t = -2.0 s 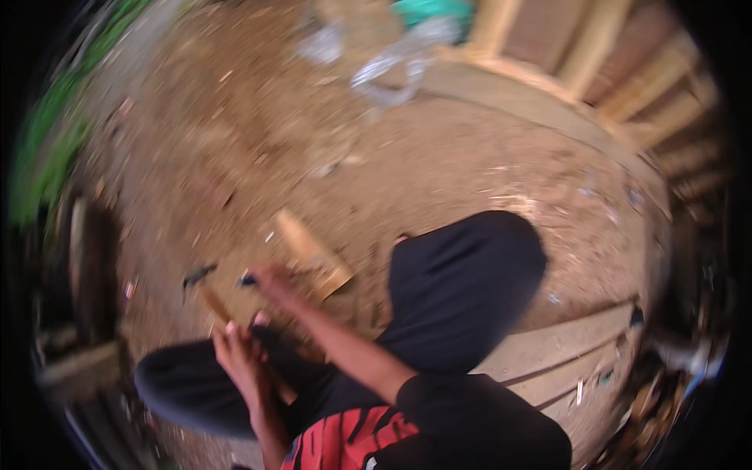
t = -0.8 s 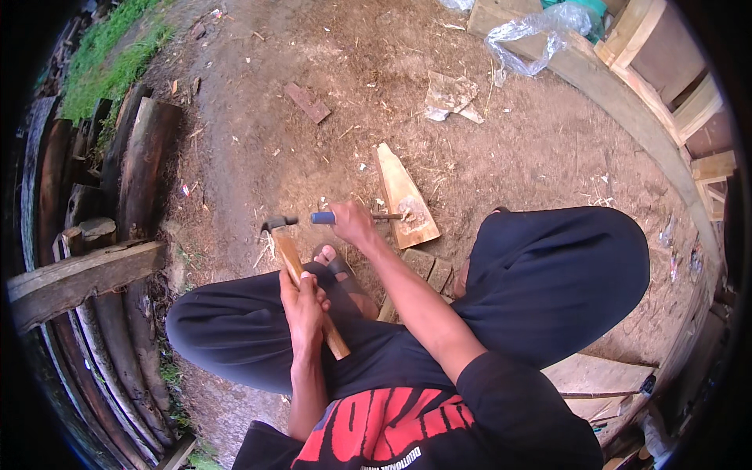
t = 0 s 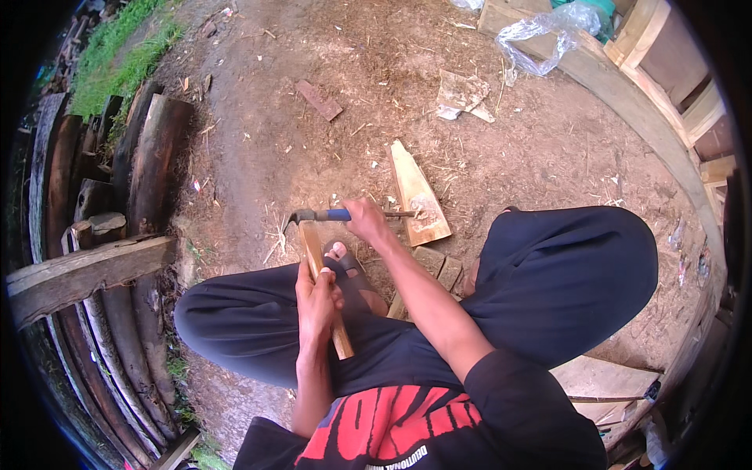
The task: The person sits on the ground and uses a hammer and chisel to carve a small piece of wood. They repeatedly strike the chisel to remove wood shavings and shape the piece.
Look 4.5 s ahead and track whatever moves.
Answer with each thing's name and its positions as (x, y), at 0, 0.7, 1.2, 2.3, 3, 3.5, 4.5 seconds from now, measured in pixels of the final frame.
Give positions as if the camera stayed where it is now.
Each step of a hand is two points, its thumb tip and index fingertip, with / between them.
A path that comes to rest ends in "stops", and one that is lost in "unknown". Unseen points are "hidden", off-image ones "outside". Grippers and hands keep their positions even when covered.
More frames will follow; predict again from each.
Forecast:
claw hammer with wooden handle: (314, 250) (316, 247) (299, 244) (356, 154) (362, 84) (374, 99) (378, 91)
chisel with blue handle: (370, 214) (372, 214) (368, 209) (445, 169) (429, 158) (415, 156) (413, 160)
left hand: (322, 268)/(318, 259) (323, 264)/(321, 258) (320, 258)/(318, 256) (371, 181)/(363, 168) (352, 100)/(345, 103) (359, 106)/(358, 112) (369, 96)/(370, 95)
right hand: (349, 215)/(346, 211) (353, 214)/(349, 209) (350, 211)/(345, 203) (435, 144)/(436, 148) (415, 134)/(421, 144) (398, 140)/(403, 143) (397, 142)/(400, 146)

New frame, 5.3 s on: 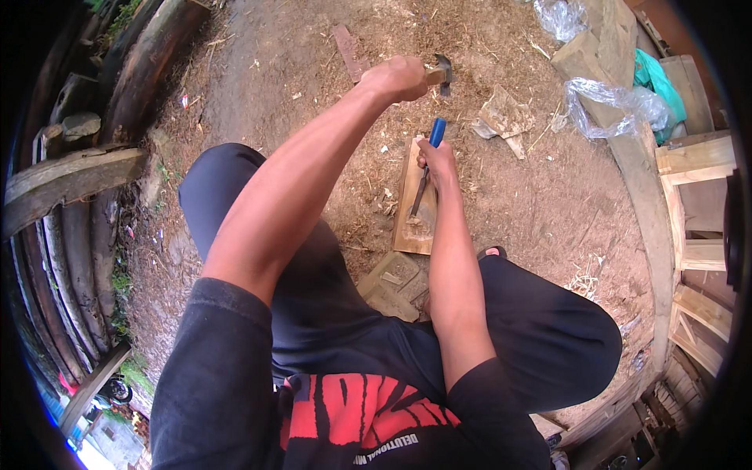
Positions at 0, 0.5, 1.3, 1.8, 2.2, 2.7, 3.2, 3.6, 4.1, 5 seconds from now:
claw hammer with wooden handle: (428, 78) (438, 77) (432, 79) (428, 73) (427, 91) (425, 94) (435, 83) (442, 87) (430, 76) (422, 92)

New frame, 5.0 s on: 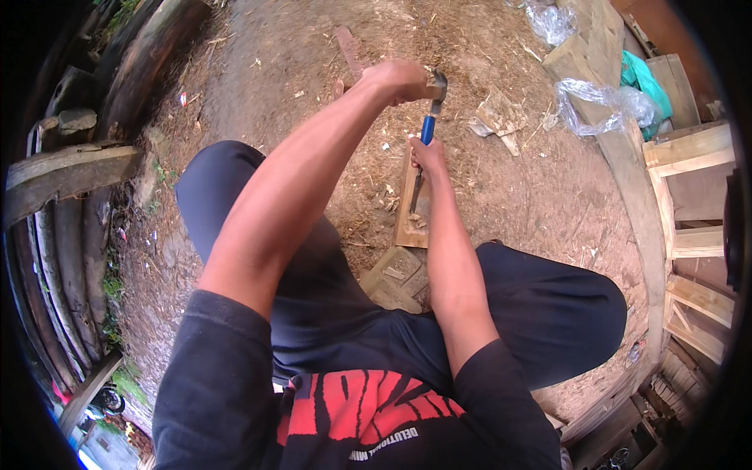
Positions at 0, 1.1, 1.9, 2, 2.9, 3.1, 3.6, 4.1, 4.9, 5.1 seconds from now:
claw hammer with wooden handle: (423, 90) (423, 84) (420, 89) (420, 99) (394, 140) (390, 155) (381, 136) (358, 106) (417, 57) (418, 65)
chisel with blue handle: (422, 162) (420, 163) (421, 162) (422, 163) (425, 179) (433, 176) (427, 171) (404, 159) (433, 149) (435, 147)
left hand: (416, 85)/(411, 91) (417, 96)/(411, 98) (411, 95)/(410, 95) (410, 96)/(409, 95) (387, 148)/(378, 152) (382, 161)/(372, 163) (375, 148)/(364, 154) (361, 126)/(354, 123) (403, 61)/(398, 62) (403, 71)/(400, 73)
right hand: (409, 136)/(415, 146) (409, 137)/(415, 146) (412, 140)/(417, 148) (410, 140)/(417, 148) (412, 155)/(414, 162) (422, 150)/(424, 156) (409, 151)/(411, 148) (388, 135)/(393, 139) (417, 121)/(420, 128) (420, 119)/(423, 126)

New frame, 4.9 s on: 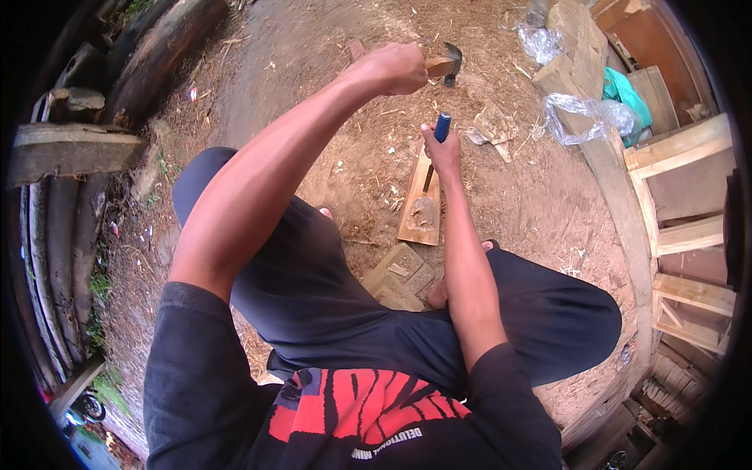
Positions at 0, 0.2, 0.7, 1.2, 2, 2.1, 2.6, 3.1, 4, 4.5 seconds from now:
claw hammer with wooden handle: (432, 67) (432, 75) (436, 78) (440, 78) (426, 70) (427, 84) (428, 75) stops
left hand: (421, 69)/(414, 71) (420, 78)/(415, 81) (423, 81)/(417, 85) (427, 80)/(422, 83) (408, 81)/(408, 81) (409, 90)/(407, 90) (416, 84)/(412, 88) (421, 81)/(414, 83) (419, 78)/(414, 82) (420, 75)/(415, 80)

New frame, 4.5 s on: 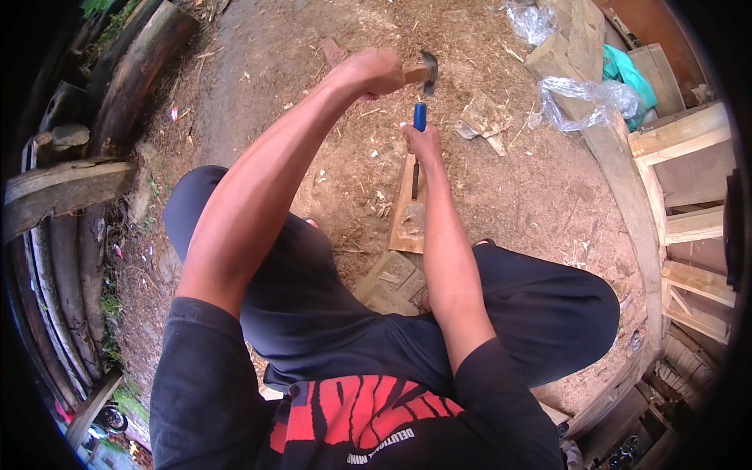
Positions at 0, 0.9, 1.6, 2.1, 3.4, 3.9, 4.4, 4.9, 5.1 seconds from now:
claw hammer with wooden handle: (409, 74) (416, 61) (418, 72) (414, 76) (414, 76) (411, 81) (425, 73) (429, 70) (422, 80)
left hand: (395, 74)/(391, 79) (402, 72)/(398, 81) (401, 78)/(399, 83) (402, 79)/(395, 84) (396, 80)/(395, 86) (398, 84)/(395, 88) (412, 85)/(406, 84) stops

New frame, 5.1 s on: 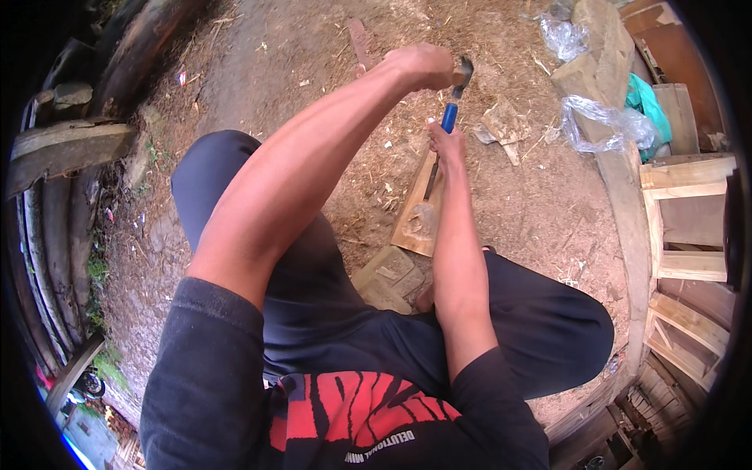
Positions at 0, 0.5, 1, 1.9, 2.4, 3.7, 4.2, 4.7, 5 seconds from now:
claw hammer with wooden handle: (451, 78) (454, 81) (460, 53) (469, 88) (468, 63) (432, 153) (433, 152) (434, 152) (442, 144)
chisel with blue handle: (439, 150) (440, 151) (439, 149) (445, 152) (445, 152) (477, 196) stops
left hand: (441, 78)/(435, 82) (444, 77)/(435, 83) (443, 73)/(436, 86) (456, 84)/(450, 89) (451, 75)/(447, 82) (419, 163)/(413, 163) (420, 163)/(416, 164) (417, 161)/(416, 162) (433, 147)/(423, 151)
right hand: (429, 120)/(436, 127) (428, 121)/(434, 128) (427, 121)/(432, 128) (435, 123)/(441, 130) (434, 124)/(440, 129) (477, 176)/(476, 178) (482, 172)/(478, 175) (475, 170)/(469, 178) (479, 168)/(471, 175)

